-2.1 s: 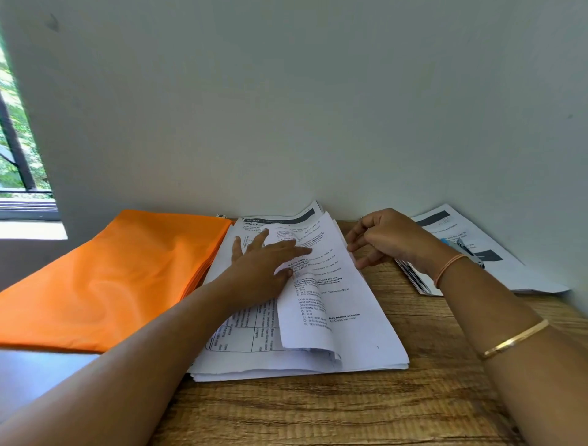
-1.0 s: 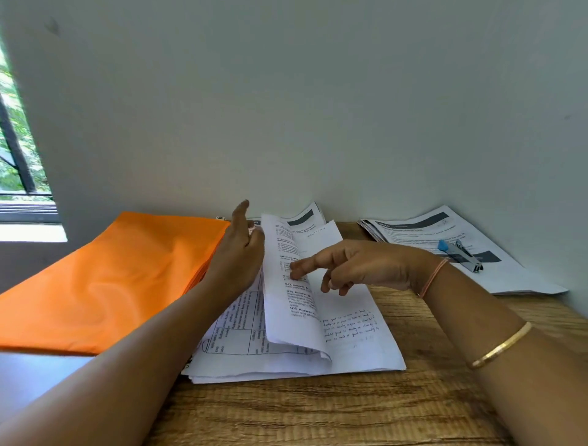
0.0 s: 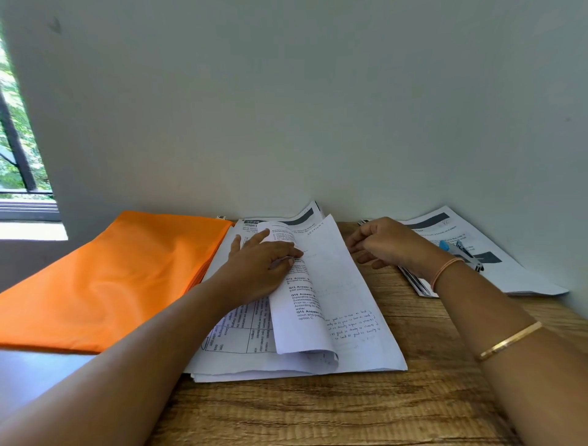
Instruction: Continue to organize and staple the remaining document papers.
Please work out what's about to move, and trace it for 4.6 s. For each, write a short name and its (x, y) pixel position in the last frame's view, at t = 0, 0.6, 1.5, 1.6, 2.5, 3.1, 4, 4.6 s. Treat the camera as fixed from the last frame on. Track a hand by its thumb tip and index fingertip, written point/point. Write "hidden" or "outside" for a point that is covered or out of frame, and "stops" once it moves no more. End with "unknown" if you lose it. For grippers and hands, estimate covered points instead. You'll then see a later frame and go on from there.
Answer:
left hand: (293, 254)/(306, 246) (297, 262)/(284, 210) (296, 256)/(291, 228) (295, 256)/(294, 230) (296, 257)/(294, 232) (291, 252)/(281, 210) (295, 258)/(283, 241) (294, 259)/(283, 238)
right hand: (363, 245)/(344, 247) (343, 249)/(326, 225) (339, 233)/(324, 229) (356, 232)/(344, 229) (369, 246)/(346, 237) (350, 226)/(344, 248) (361, 232)/(353, 241) (360, 231)/(351, 245)

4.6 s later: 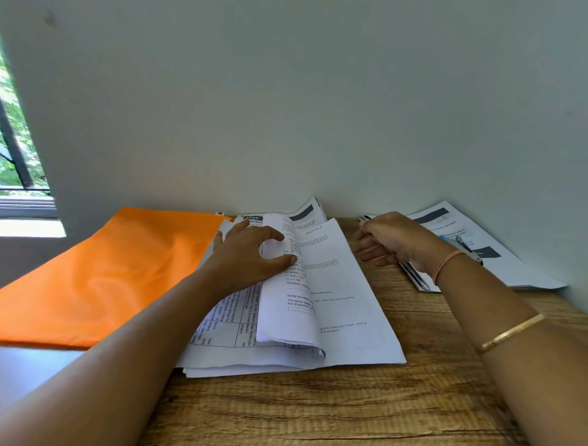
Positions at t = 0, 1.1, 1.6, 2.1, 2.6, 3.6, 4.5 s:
stack of printed sheets with a table on the top page: (288, 294) (288, 295) (288, 293) (288, 295) (288, 294) (271, 294) (292, 288)
left hand: (294, 254)/(283, 233) (294, 254)/(284, 235) (293, 250)/(276, 214) (287, 230)/(268, 208) (285, 247)/(291, 237) (287, 226)/(302, 223) (317, 239)/(286, 199)
right hand: (360, 226)/(351, 240) (341, 233)/(331, 240) (353, 241)/(337, 233) (319, 273)/(289, 265) (370, 240)/(354, 236) (314, 226)/(307, 234) (328, 256)/(321, 247)

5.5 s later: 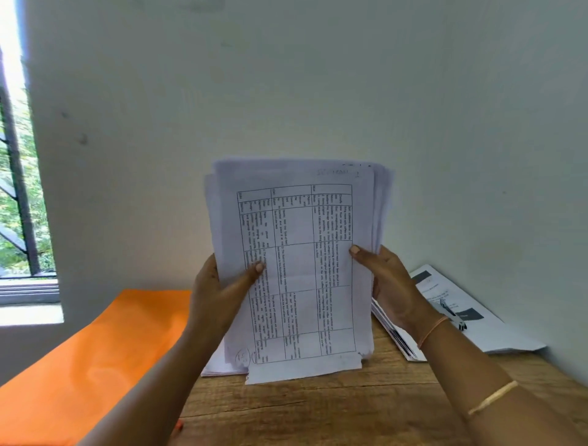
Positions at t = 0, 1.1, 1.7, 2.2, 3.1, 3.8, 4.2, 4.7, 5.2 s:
stack of printed sheets with a table on the top page: (296, 267) (303, 269) (255, 266) (287, 262) (313, 274) (291, 261) (298, 276) stops
left hand: (263, 265)/(251, 254) (272, 288)/(274, 286) (244, 288)/(241, 282) (209, 277)/(198, 267) (254, 308)/(231, 278) (241, 276)/(247, 271) (252, 295)/(254, 292) (250, 297)/(251, 297) (252, 300)/(253, 298)
right hand: (348, 248)/(341, 239) (344, 282)/(327, 262) (326, 273)/(311, 278) (344, 285)/(339, 275) (373, 279)/(372, 269) (339, 271)/(336, 264) (333, 288)/(329, 273) (338, 295)/(336, 284) (339, 295)/(337, 283)

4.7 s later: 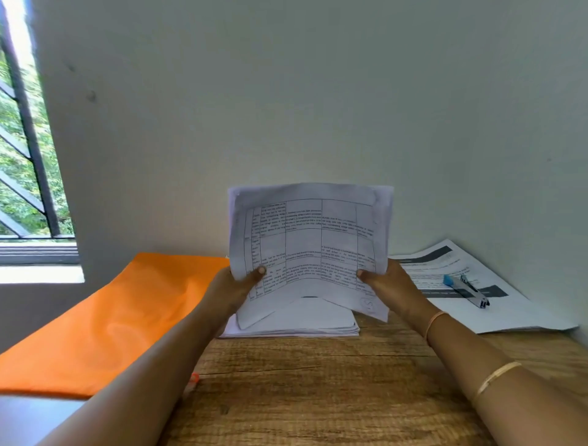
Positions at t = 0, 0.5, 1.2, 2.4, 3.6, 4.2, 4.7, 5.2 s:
stack of printed sheets with a table on the top page: (311, 245) (311, 240) (308, 238) (330, 235) (329, 215) (318, 224) (322, 216) (321, 217)
left hand: (265, 263)/(266, 263) (266, 266)/(267, 264) (239, 249)/(247, 246) (276, 270)/(261, 243) (289, 255)/(294, 238) (288, 277)/(288, 265) (269, 253)/(278, 239) (267, 255)/(269, 243)
right hand: (355, 265)/(353, 253) (356, 265)/(355, 252) (378, 259)/(360, 253) (366, 252)/(355, 244) (369, 220)/(363, 205) (354, 240)/(353, 228) (356, 243)/(353, 235) (352, 249)/(345, 242)

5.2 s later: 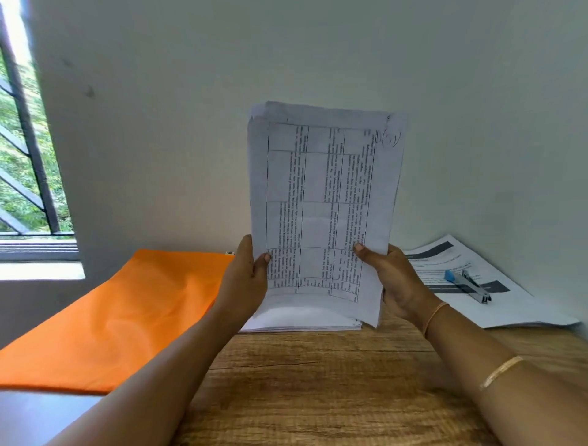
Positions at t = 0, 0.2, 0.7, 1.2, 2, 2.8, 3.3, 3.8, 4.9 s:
stack of printed sheets with a table on the top page: (322, 211) (316, 218) (320, 201) (317, 213) (316, 256) (300, 266) (302, 265) (303, 266) (314, 268)
left hand: (267, 251)/(269, 238) (266, 260)/(267, 243) (262, 250)/(261, 234) (259, 252)/(246, 239) (324, 284)/(323, 273) (296, 267)/(295, 267) (304, 274)/(306, 275) (305, 276)/(301, 277) (292, 268)/(283, 267)
right hand: (353, 244)/(346, 237) (349, 251)/(342, 245) (351, 241)/(347, 235) (345, 249)/(338, 243) (333, 261)/(325, 267) (317, 276)/(303, 260) (328, 276)/(302, 256) (326, 276)/(301, 253) (444, 291)/(445, 272)

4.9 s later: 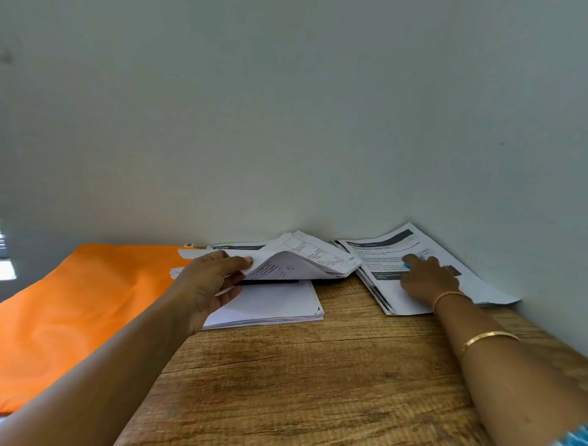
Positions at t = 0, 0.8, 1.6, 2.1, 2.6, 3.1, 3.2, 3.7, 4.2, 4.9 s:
stack of printed sheets with a table on the top page: (276, 258) (259, 258) (262, 255) (252, 258) (251, 252) (249, 248) (249, 247) (252, 252) stops
small metal stapler with blue tip: (418, 269) (298, 243) (268, 273) (271, 266) (275, 261) (269, 268) (270, 267) (274, 268) (271, 269) (269, 270)
left hand: (252, 259)/(242, 259) (247, 261)/(245, 263) (249, 256)/(250, 256) (251, 256)/(249, 254) (260, 257)/(256, 250) (262, 257)/(255, 253) (262, 255)/(254, 254) (250, 245)/(244, 248) (248, 247)/(247, 250) (248, 244)/(245, 244)
right hand: (404, 276)/(405, 258) (318, 254)/(296, 241) (270, 265)/(265, 275) (274, 252)/(265, 261) (271, 248)/(269, 256) (268, 255)/(273, 268) (268, 254)/(269, 268) (268, 256)/(261, 273) (269, 260)/(259, 277) (267, 259)/(258, 278)

